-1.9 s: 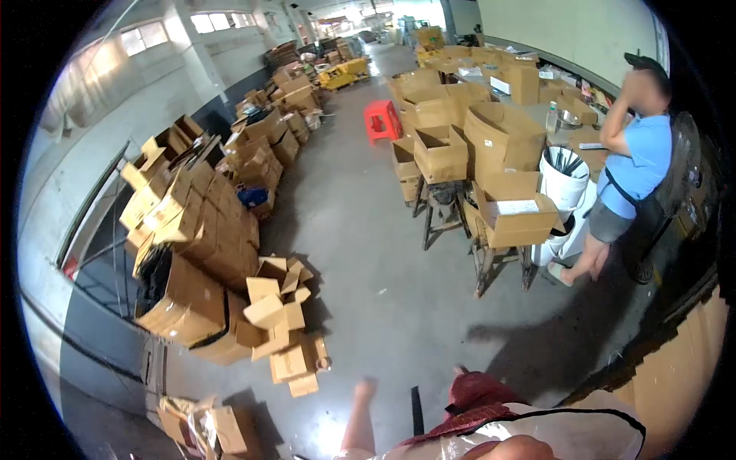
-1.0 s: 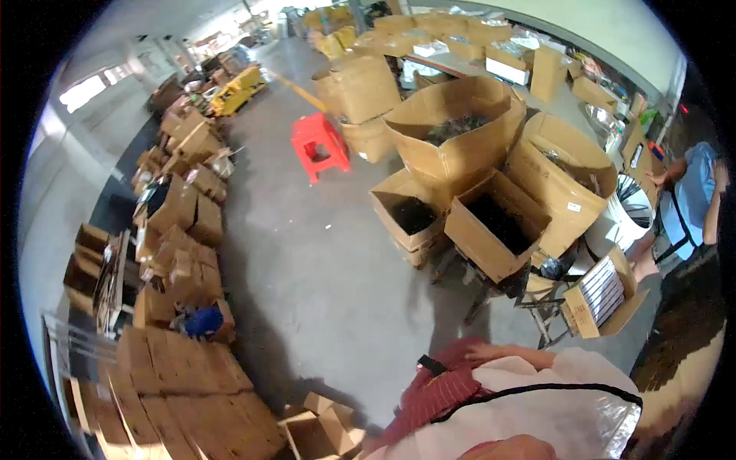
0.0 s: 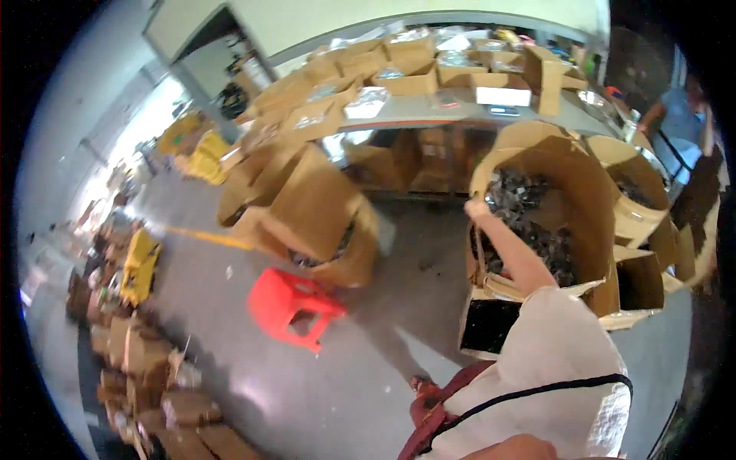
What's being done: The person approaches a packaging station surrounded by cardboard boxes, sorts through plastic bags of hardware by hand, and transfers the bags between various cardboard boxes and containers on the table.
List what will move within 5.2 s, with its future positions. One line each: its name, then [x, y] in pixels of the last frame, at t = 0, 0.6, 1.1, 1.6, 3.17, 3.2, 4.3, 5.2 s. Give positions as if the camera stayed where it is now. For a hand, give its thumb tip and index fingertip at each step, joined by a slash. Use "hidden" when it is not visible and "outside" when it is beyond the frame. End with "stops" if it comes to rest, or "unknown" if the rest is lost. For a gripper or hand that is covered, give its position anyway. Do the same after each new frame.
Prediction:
large carton of bagged dark parts: [543, 213] [545, 228] [548, 234] [548, 234] hidden hidden hidden hidden
rounded carton of bagged metal plates: hidden hidden [352, 45] [352, 45] [314, 71] [318, 72] [319, 63] [319, 63]
left hand: [438, 401]/[435, 398] [282, 183]/[284, 180] [363, 202]/[366, 191] [359, 128]/[361, 126] [313, 72]/[311, 72] [318, 73]/[317, 74] [365, 60]/[364, 62] [360, 44]/[361, 46]
right hand: [481, 196]/[485, 194] [464, 228]/[486, 213] [434, 167]/[442, 149] [394, 126]/[391, 120] [373, 92]/[375, 86] [375, 92]/[378, 86] [374, 84]/[376, 78] [422, 53]/[427, 52]

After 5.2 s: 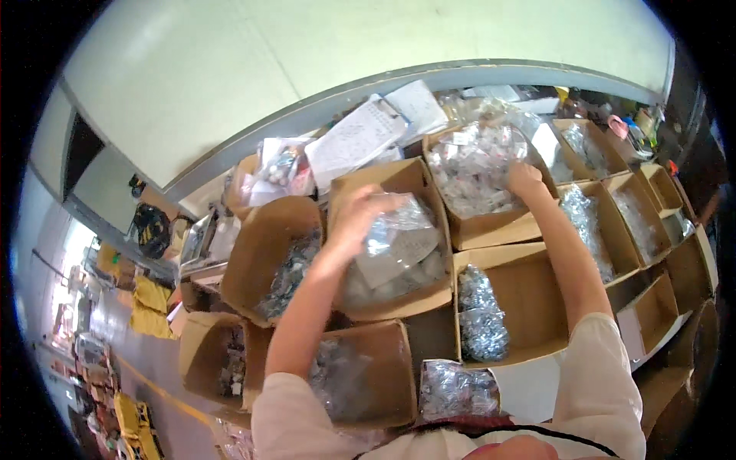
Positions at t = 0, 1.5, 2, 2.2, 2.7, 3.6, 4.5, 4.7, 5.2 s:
clear bag of small metal plates: [379, 233] [528, 352] [572, 287] [569, 297] [566, 303] [567, 323] [640, 320] stops
clear bag of white fittings: [513, 170] [523, 341] [563, 283] [561, 296] [561, 299] [560, 317] [649, 312] stops
clear bag of small pins: hidden hidden hidden hidden hidden [614, 199] [674, 295] [675, 304] [675, 304]
clear bag of silver screws: hidden hidden hidden hidden hidden hidden hidden [585, 242] [608, 240]
left hand: [393, 201]/[391, 200] [546, 320]/[532, 315] [582, 246]/[578, 251] [578, 254]/[580, 266] [576, 271]/[569, 275] [578, 299]/[580, 302] [654, 286]/[643, 284] [602, 244]/[592, 230] [613, 237]/[606, 235]
right hand: [509, 175]/[514, 169] [545, 163]/[542, 159] [590, 193]/[579, 188] [570, 168]/[570, 164] [583, 159]/[578, 153] [610, 210]/[613, 198] [673, 292]/[675, 276] [676, 310]/[675, 301] [679, 328]/[676, 321]

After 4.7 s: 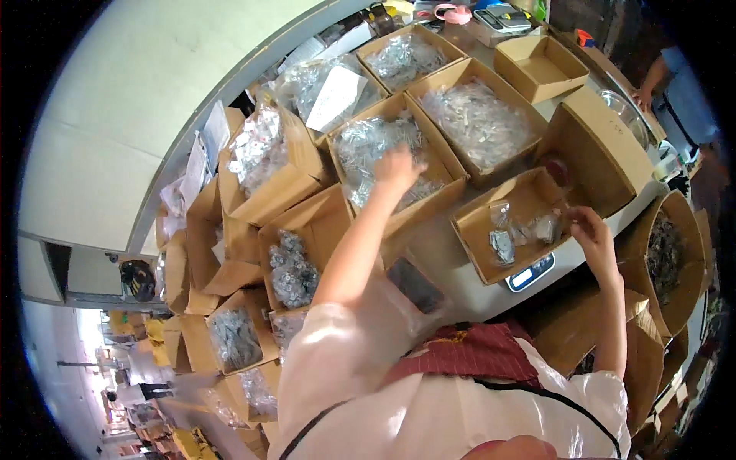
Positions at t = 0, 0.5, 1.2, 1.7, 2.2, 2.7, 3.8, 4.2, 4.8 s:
clear bag of silver screws: [405, 167] [423, 158] [511, 227] [511, 227] hidden hidden hidden hidden hidden
clear bag of shiny washers: hidden hidden [308, 242] [457, 188] [492, 234] hidden hidden hidden hidden
clear bag of tiny fasteners: hidden hidden hidden hidden [293, 328] [303, 333] [310, 326] [306, 339] [307, 338]
clear bag of gray pieces: hidden hidden hidden hidden hidden hidden [244, 344] [277, 361] [277, 361]
left hand: [424, 163]/[409, 151] [413, 157]/[416, 155] [311, 243]/[308, 233] [402, 204]/[407, 198] [281, 319]/[274, 315] [272, 341]/[277, 341] [234, 342]/[236, 338] [252, 374]/[250, 366] [243, 384]/[247, 381]
right hand: [574, 228]/[571, 214] [594, 251]/[590, 241] [591, 237]/[587, 227] [577, 231]/[573, 216] [536, 238]/[530, 221] [318, 344]/[313, 332] [278, 351]/[268, 327] [283, 369]/[274, 356] [269, 351]/[269, 349]

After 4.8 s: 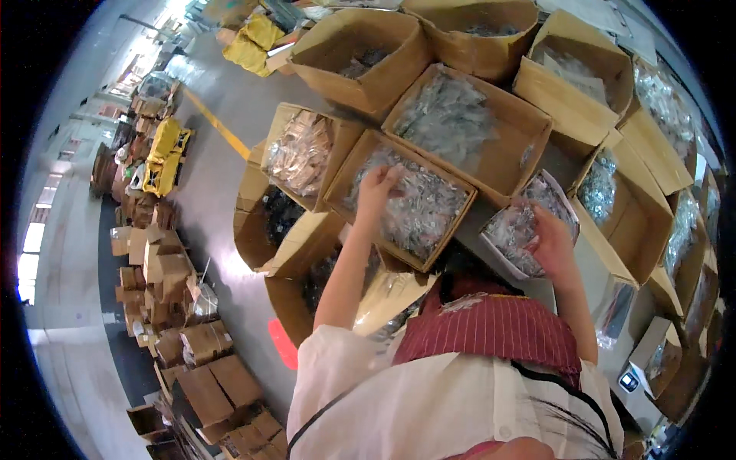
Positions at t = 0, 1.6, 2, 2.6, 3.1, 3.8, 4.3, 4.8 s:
clear bag of tiny fasteners: [523, 227] [557, 243] [583, 283] [617, 352] [661, 368] [657, 365] hidden hidden
clear bag of gray pieces: [520, 224] hidden hidden [629, 352] [666, 384] hidden hidden hidden
clear bag of copper-colored parts: hidden hidden hidden [532, 133] [655, 349] [658, 344] stops
clear bag of metal clips: hidden hidden [371, 74] [581, 158] [666, 348] [661, 357] stops
left hand: [397, 171]/[399, 172] [372, 60]/[364, 59] [365, 76]/[366, 74] [578, 135]/[580, 130] [675, 357]/[671, 349] [594, 367]/[592, 365] [570, 349]/[575, 349] [577, 356]/[579, 357]
right hand: [538, 211]/[519, 200] [558, 227]/[563, 217] [580, 291]/[590, 280] [643, 351]/[647, 330] [670, 392]/[678, 389] outside/[605, 458] [615, 443]/[614, 443] [616, 444]/[616, 440]

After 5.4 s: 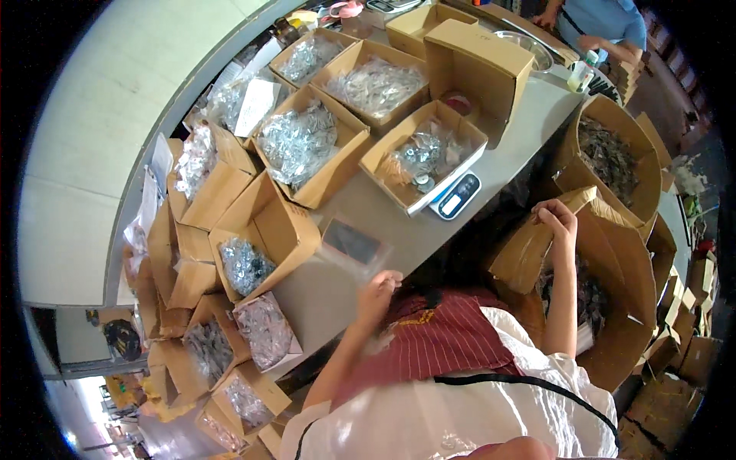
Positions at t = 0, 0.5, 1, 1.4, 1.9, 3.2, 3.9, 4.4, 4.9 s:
small white-sided cardboard tray: [423, 156] [423, 156] [423, 156] [423, 156] [423, 156] [424, 46] [524, 29] [569, 9] [431, 167]
left hand: [392, 280]/[399, 278] [389, 279]/[397, 275] [383, 279]/[387, 276] [368, 275]/[375, 270] [363, 241]/[368, 238] [259, 128]/[285, 117] [251, 204]/[257, 199] [262, 191]/[260, 183] [361, 187]/[360, 175]
right hand: [545, 212]/[540, 212] [549, 200]/[541, 203] [548, 186]/[541, 188] [553, 171]/[546, 174] [552, 156]/[546, 159] [541, 28]/[502, 35] [537, 48]/[553, 24] [603, 26]/[620, 27] [537, 106]/[532, 86]

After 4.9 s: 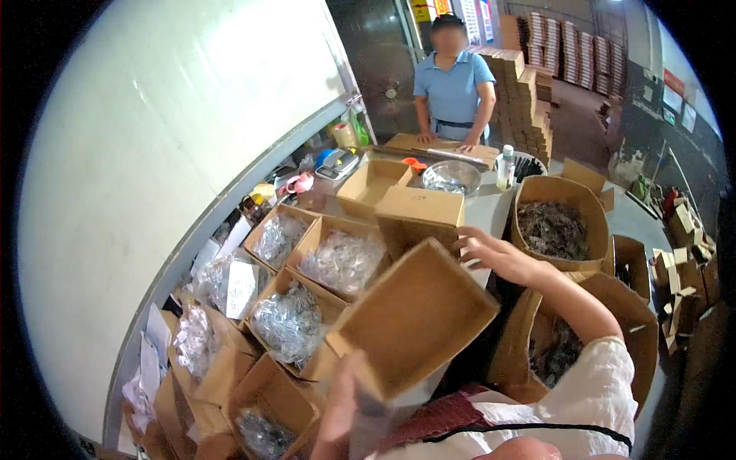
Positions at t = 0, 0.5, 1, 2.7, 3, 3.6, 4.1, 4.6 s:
large carton of bagged dark parts: [572, 345] [557, 349] [581, 348] [565, 352] stops
zip bag of metal hinges: hidden hidden hidden [603, 234] [587, 323] [595, 258] [550, 244] [560, 243]
left hand: [362, 353]/[357, 342] [379, 341]/[387, 338] [381, 359]/[367, 346] [603, 244]/[603, 238] [583, 321]/[581, 322] [587, 257]/[587, 254] [557, 260]/[549, 249] [570, 259]/[560, 247]
right hand: [477, 245]/[469, 224] [628, 312]/[623, 302] [646, 359]/[645, 365] [589, 346]/[591, 327] [554, 347]/[558, 332] [640, 244]/[638, 242] [599, 302]/[598, 295] [625, 296]/[619, 290]

